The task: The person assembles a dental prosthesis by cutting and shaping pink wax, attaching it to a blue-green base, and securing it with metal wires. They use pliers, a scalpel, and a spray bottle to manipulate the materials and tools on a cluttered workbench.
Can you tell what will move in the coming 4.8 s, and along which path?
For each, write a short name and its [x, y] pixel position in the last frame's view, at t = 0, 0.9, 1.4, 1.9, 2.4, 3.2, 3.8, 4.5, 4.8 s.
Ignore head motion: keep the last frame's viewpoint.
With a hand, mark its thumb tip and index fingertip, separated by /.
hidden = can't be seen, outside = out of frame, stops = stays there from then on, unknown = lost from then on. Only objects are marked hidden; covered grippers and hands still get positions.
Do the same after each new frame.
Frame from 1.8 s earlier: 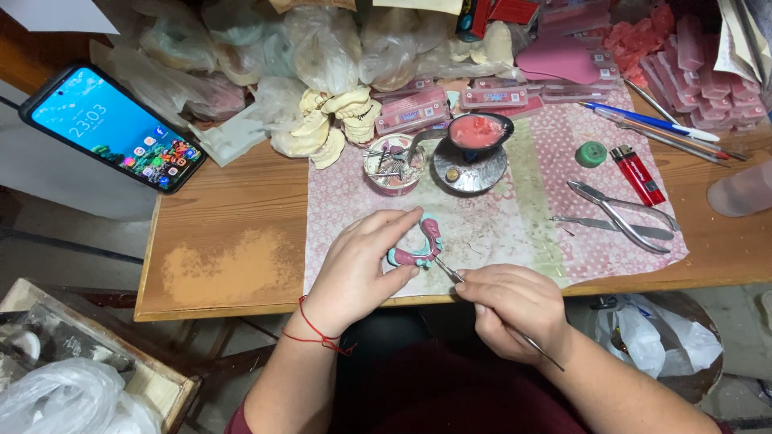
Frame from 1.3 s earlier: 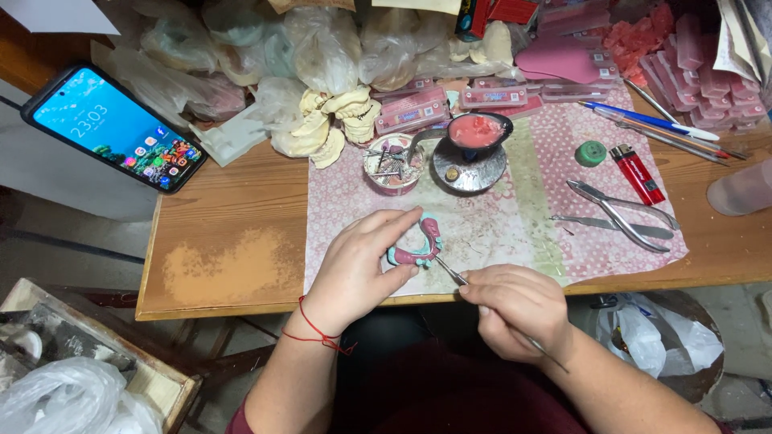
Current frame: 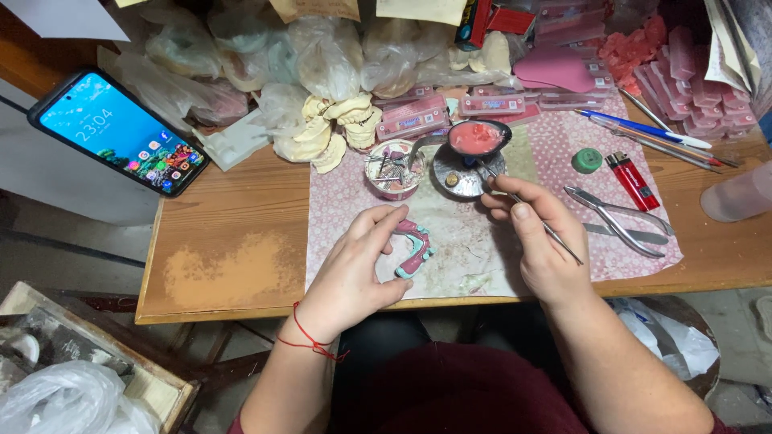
thin metal wax spatula: [533, 217] [490, 316] [482, 316] [478, 319] [497, 321] [642, 209] [602, 145] [587, 150] [585, 153]
metal pliers: [613, 217] [613, 217] [613, 217] [613, 217] [613, 217] [613, 217] [574, 173] [573, 152] [571, 153]
red lighter: [632, 181] [632, 181] [632, 181] [632, 181] [632, 181] [632, 181] [684, 171] [657, 144] [644, 132]
small round green cap: [586, 159] [586, 159] [586, 159] [586, 159] [586, 159] [586, 159] [584, 156] [580, 130] [580, 130]
right hand: [517, 204]/[498, 181] [473, 301]/[452, 293] [466, 300]/[444, 297] [462, 302]/[439, 302] [482, 307]/[460, 305] [646, 223]/[642, 204] [590, 180]/[609, 191] [614, 171]/[595, 165] [613, 171]/[601, 164]

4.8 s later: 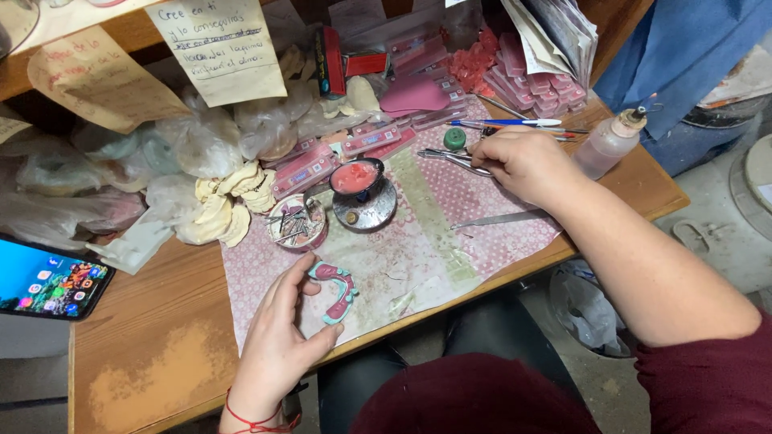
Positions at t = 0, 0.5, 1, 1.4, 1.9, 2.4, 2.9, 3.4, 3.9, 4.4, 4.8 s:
blue-green dental model with pink wax: [337, 291] [336, 291] [333, 291] [331, 291] [332, 291] [334, 291] [331, 290] [336, 290] [337, 295] [292, 308] [302, 302]
red lighter: [489, 131] [508, 130] [508, 130] [511, 138] [511, 156] stops
flat metal scalpel: [499, 218] [491, 220] [486, 215] [486, 215] [486, 215] [486, 215] [486, 215] [486, 215] [464, 221] [503, 198] [503, 198]
silver wax carving tool: hidden hidden hidden hidden hidden hidden hidden [492, 106] [522, 242] [463, 255] [454, 290]
left hand: [336, 330]/[312, 257] [337, 331]/[312, 256] [335, 330]/[305, 256] [334, 334]/[303, 256] [333, 329]/[303, 256] [331, 330]/[304, 256] [332, 331]/[304, 257] [338, 329]/[310, 254] [340, 335]/[318, 268] [309, 342]/[259, 284] [318, 337]/[270, 278]
right hand: [489, 165]/[477, 163] [514, 222]/[505, 219] [479, 176]/[501, 124] [511, 160]/[512, 129] [526, 142]/[524, 137] [524, 139]/[523, 129] [521, 130]/[513, 119] [509, 139]/[505, 130] [485, 222]/[492, 220] [436, 268]/[438, 188] [438, 335]/[440, 278]

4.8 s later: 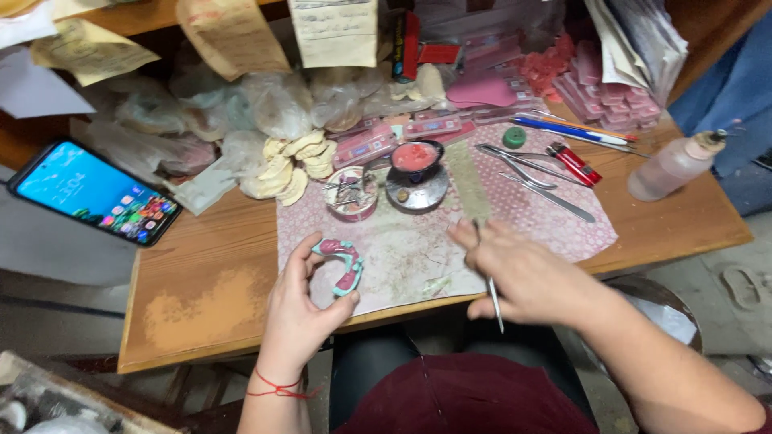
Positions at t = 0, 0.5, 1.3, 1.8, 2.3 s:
blue-green dental model with pink wax: [344, 264] [337, 267] [329, 266] [327, 266] [204, 340]
silver wax carving tool: [490, 280] [595, 321] [662, 254] [735, 281] [383, 307]
left hand: [353, 299]/[319, 237] [349, 301]/[313, 237] [344, 302]/[305, 237] [341, 298]/[299, 241] [229, 371]/[157, 318]
right hand: [467, 318]/[476, 267] [574, 300]/[596, 282] [617, 249]/[662, 239] [755, 260]/[740, 280] [355, 336]/[367, 257]

